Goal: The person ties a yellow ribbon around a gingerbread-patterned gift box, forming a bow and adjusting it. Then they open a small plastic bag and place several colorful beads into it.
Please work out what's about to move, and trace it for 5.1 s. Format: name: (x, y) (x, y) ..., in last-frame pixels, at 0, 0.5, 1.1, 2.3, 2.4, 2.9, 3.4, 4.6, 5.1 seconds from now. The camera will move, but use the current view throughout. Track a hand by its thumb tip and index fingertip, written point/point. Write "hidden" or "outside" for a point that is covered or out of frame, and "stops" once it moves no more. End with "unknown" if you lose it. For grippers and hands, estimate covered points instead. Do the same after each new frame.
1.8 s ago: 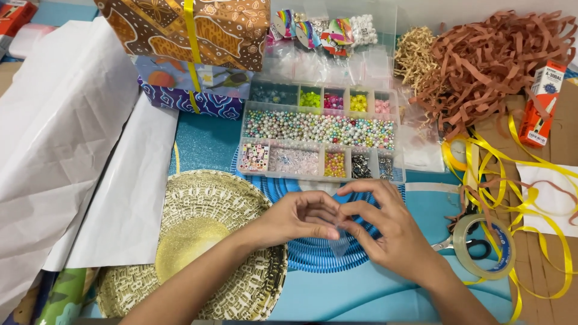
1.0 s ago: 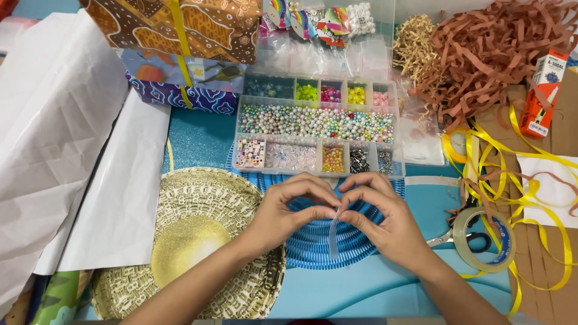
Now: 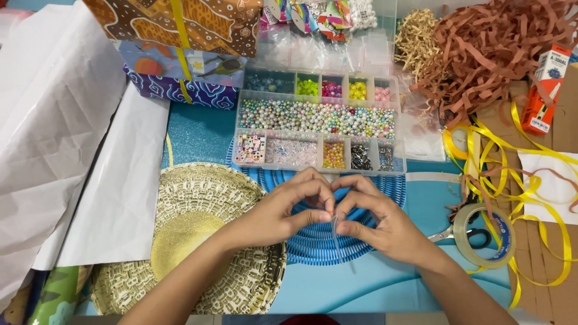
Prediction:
small clear plastic bag: (336, 233) (318, 196) (328, 202) (324, 200) (324, 199) (327, 201) (324, 200) stops
left hand: (332, 214)/(331, 211) (335, 217)/(338, 183) (338, 205)/(337, 188) (342, 215)/(339, 183) (342, 215)/(339, 182) (343, 216)/(340, 182) (342, 217)/(339, 185) (338, 213)/(335, 181) (339, 212)/(332, 180)
right hand: (333, 223)/(335, 221) (344, 200)/(332, 202) (326, 225)/(330, 206) (282, 112)/(279, 129) (301, 106)/(292, 124) (330, 106)/(330, 122) (307, 109)/(295, 111) (307, 113)/(301, 113) (304, 119)/(300, 113)

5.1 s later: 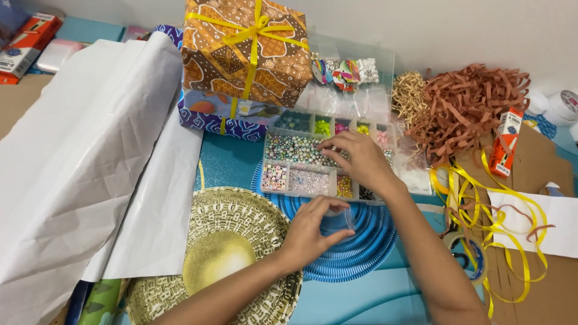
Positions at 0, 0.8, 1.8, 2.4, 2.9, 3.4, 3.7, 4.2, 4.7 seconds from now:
small clear plastic bag: (339, 221) (332, 215) (333, 215) (332, 213) (332, 210) (335, 217) (336, 223) (336, 225) (333, 228)
small teal bead: hidden hidden hidden hidden hidden (337, 226) (338, 231) (333, 237) (331, 237)
left hand: (354, 234)/(346, 207) (349, 224)/(338, 207) (351, 228)/(339, 205) (349, 224)/(337, 203) (344, 221)/(335, 200) (332, 201)/(344, 207) (331, 200)/(354, 224) (335, 208)/(350, 226) (332, 207)/(349, 223)
right hand: (324, 155)/(319, 149) (351, 206)/(340, 211) (323, 157)/(324, 151) (333, 167)/(335, 161) (349, 202)/(347, 201) (348, 210)/(349, 211) (346, 215)/(347, 213) (345, 215)/(344, 217) (340, 214)/(347, 217)

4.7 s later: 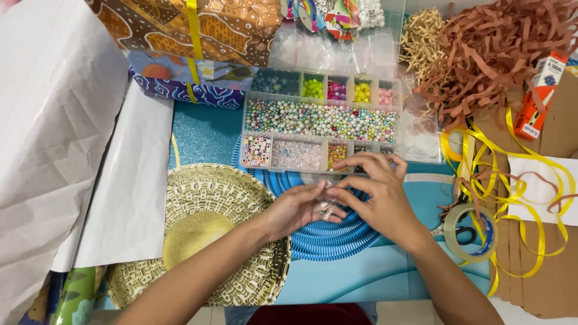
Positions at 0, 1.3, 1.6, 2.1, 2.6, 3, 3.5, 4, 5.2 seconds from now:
right hand: (332, 190)/(340, 194) (324, 129)/(330, 126) (342, 182)/(341, 178) (344, 186)/(339, 188) (345, 189)/(336, 188) (354, 157)/(345, 152) (301, 121)/(315, 131) (269, 117)/(288, 127) (315, 118)/(320, 113)

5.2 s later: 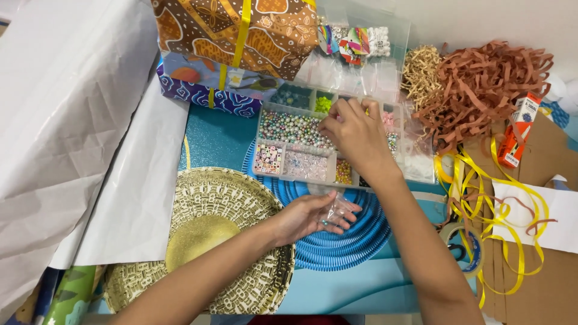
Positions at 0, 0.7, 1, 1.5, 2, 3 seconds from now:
right hand: (322, 132)/(329, 128) (355, 183)/(358, 179) (354, 197)/(351, 193) (357, 199)/(352, 198) (350, 206)/(349, 199) (353, 162)/(352, 159)

